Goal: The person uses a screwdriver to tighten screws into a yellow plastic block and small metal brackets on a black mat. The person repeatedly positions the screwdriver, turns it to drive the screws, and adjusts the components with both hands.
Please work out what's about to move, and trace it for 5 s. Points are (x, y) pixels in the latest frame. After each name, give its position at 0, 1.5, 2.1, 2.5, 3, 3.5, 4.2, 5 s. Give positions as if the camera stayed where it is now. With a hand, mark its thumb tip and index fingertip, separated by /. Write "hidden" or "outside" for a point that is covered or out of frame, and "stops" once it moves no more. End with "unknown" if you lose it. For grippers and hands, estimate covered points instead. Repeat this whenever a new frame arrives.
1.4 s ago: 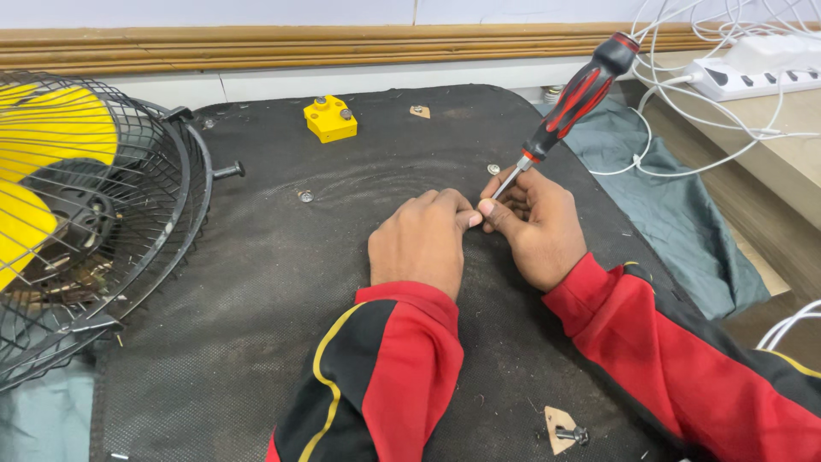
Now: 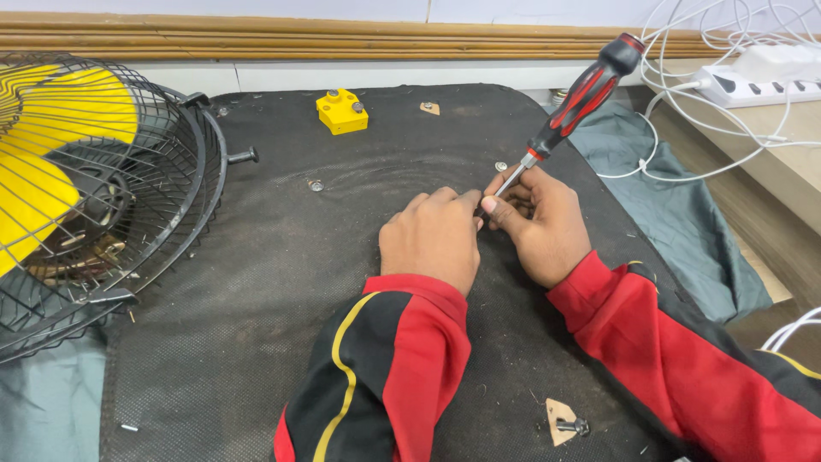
red and black screwdriver: (564, 121) (546, 189) (556, 187) (544, 207) (572, 171) (544, 206) (546, 207) (576, 110)
black bolt: hidden (473, 209) (474, 208) (469, 210) (474, 208) (472, 208) (473, 206) (458, 176)
left hand: (478, 220)/(475, 203) (469, 220)/(403, 123) (468, 219)/(414, 125) (468, 220)/(415, 125) (468, 220)/(416, 126) (467, 219)/(415, 127) (465, 215)/(412, 115) (463, 190)/(437, 132)
right hand: (488, 201)/(490, 192) (567, 173)/(583, 221) (579, 174)/(589, 226) (570, 198)/(603, 231) (600, 166)/(598, 219) (575, 207)/(602, 225) (574, 226)/(606, 225) (568, 134)/(571, 163)

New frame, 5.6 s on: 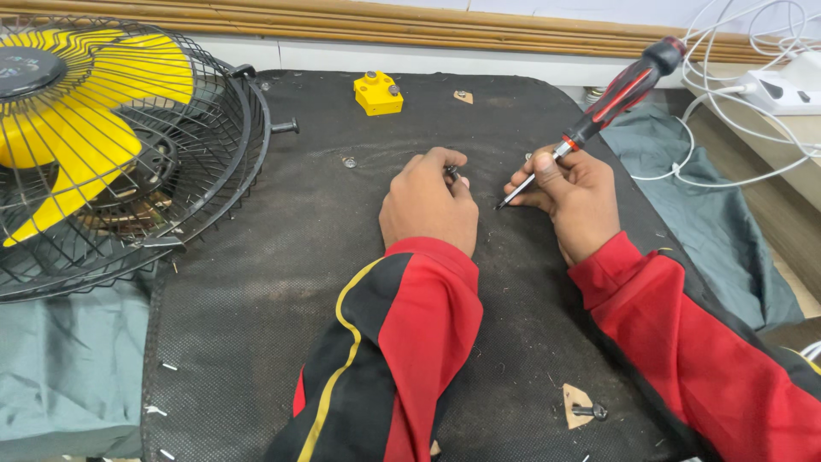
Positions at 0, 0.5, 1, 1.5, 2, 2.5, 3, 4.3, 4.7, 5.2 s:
red and black screwdriver: (591, 122) (560, 104) (558, 109) (436, 134) (509, 122) (604, 144) (591, 119) (601, 123) (599, 121) (597, 116)
black bolt: (452, 173) (459, 187) (449, 180) (462, 185) (470, 180) (473, 179) (433, 163) (433, 187) (433, 187) hidden
left hand: (460, 183)/(460, 165) (463, 196)/(472, 179) (453, 179)/(434, 142) (466, 188)/(455, 182) (477, 183)/(474, 146) (482, 186)/(483, 167) (443, 167)/(448, 144) (420, 234)/(415, 232) (420, 222)/(413, 223) (487, 207)/(485, 196)
right hand: (540, 154)/(529, 166) (505, 172)/(515, 169) (520, 180)/(500, 158) (490, 185)/(499, 150) (545, 180)/(518, 149) (559, 171)/(567, 146) (522, 189)/(529, 165) (532, 178)/(531, 166) (533, 176)/(531, 164) (529, 170)/(528, 157)

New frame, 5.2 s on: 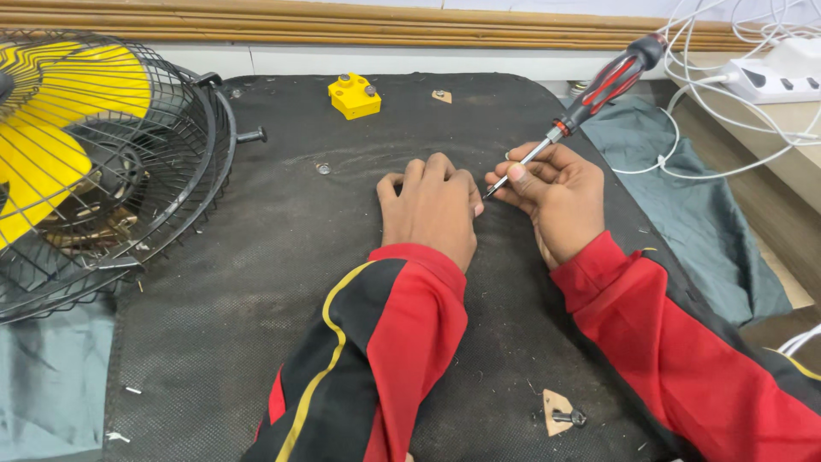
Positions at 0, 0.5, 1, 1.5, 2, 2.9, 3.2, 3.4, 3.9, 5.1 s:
red and black screwdriver: (579, 113) (570, 114) (572, 113) (565, 116) (565, 116) (573, 115) (573, 115) (571, 115) (551, 114) (569, 120)
left hand: (473, 207)/(470, 196) (476, 204)/(473, 206) (468, 208)/(466, 206) (469, 204)/(461, 210) (469, 202)/(462, 209) (470, 206)/(466, 211) (473, 202)/(462, 207) (471, 200)/(458, 207) (473, 204)/(462, 208) (473, 209)/(465, 209)
right hand: (513, 169)/(512, 155) (510, 177)/(507, 164) (510, 177)/(509, 164) (504, 180)/(502, 165) (502, 184)/(500, 168) (507, 177)/(507, 166) (504, 180)/(504, 168) (502, 184)/(502, 170) (494, 189)/(496, 175) (499, 190)/(499, 176)

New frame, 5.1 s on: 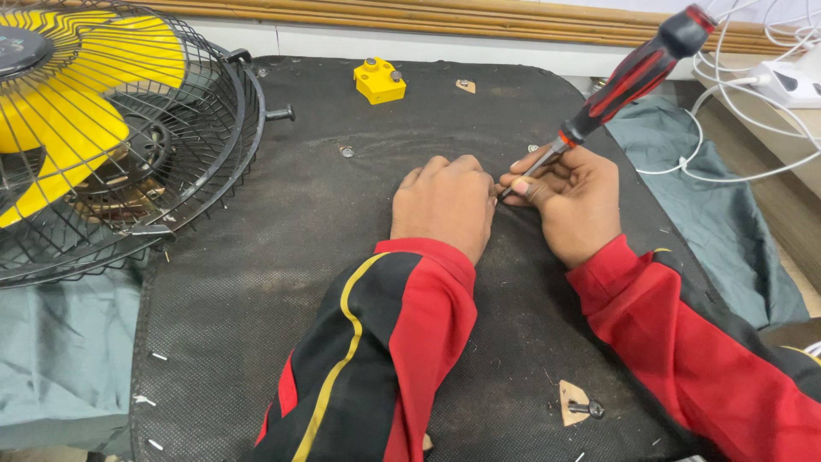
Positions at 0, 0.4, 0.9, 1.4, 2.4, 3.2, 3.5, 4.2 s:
red and black screwdriver: (595, 110) (615, 118) (611, 118) (601, 112) (601, 106) (597, 110) (590, 101) (568, 90)

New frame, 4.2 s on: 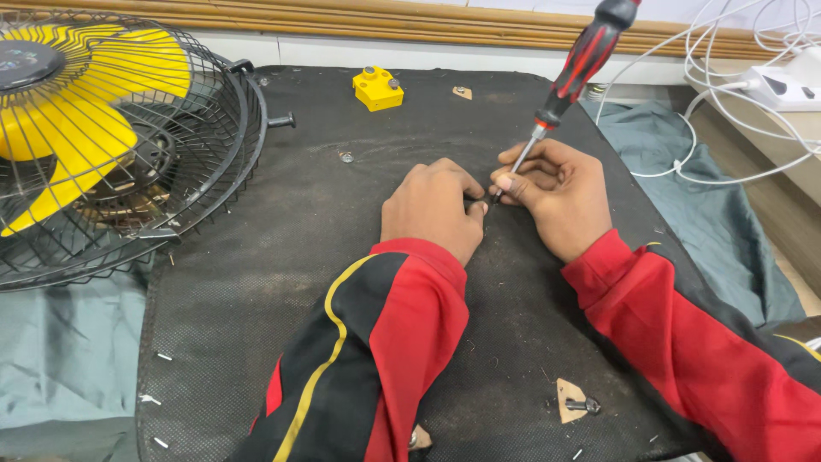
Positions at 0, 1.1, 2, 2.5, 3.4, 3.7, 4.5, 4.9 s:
red and black screwdriver: (559, 98) (554, 100) (567, 107) (557, 100) (605, 125) (609, 128) (502, 103) (473, 105)
left hand: (480, 199)/(468, 195) (481, 210)/(483, 207) (482, 209)/(482, 205) (482, 209)/(482, 205) (491, 206)/(490, 200) (483, 179)/(477, 186) (486, 210)/(468, 184) (486, 211)/(469, 165)
right hand: (503, 179)/(504, 158) (512, 165)/(514, 149) (518, 167)/(512, 148) (507, 166)/(507, 156) (541, 171)/(543, 160) (541, 168)/(545, 159) (481, 180)/(505, 175) (499, 191)/(485, 148)

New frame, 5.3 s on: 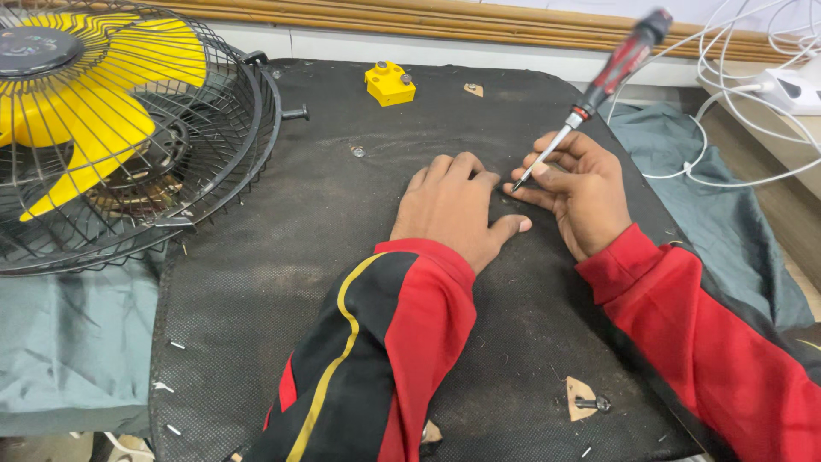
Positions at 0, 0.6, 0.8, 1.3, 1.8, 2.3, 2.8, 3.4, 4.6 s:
red and black screwdriver: (590, 101) (610, 112) (597, 114) (570, 100) (581, 103) (590, 110) (587, 106) (581, 100) (533, 94)
left hand: (520, 224)/(497, 185) (507, 226)/(489, 174) (508, 226)/(488, 172) (506, 221)/(488, 168) (505, 225)/(484, 175) (505, 224)/(484, 174) (507, 224)/(484, 173) (508, 226)/(485, 175) (510, 227)/(490, 180)
right hand: (541, 169)/(538, 146) (540, 168)/(543, 151) (536, 171)/(538, 154) (513, 173)/(529, 161) (518, 172)/(528, 160) (516, 178)/(528, 160) (522, 175)/(519, 151) (527, 174)/(525, 149) (519, 170)/(529, 142)

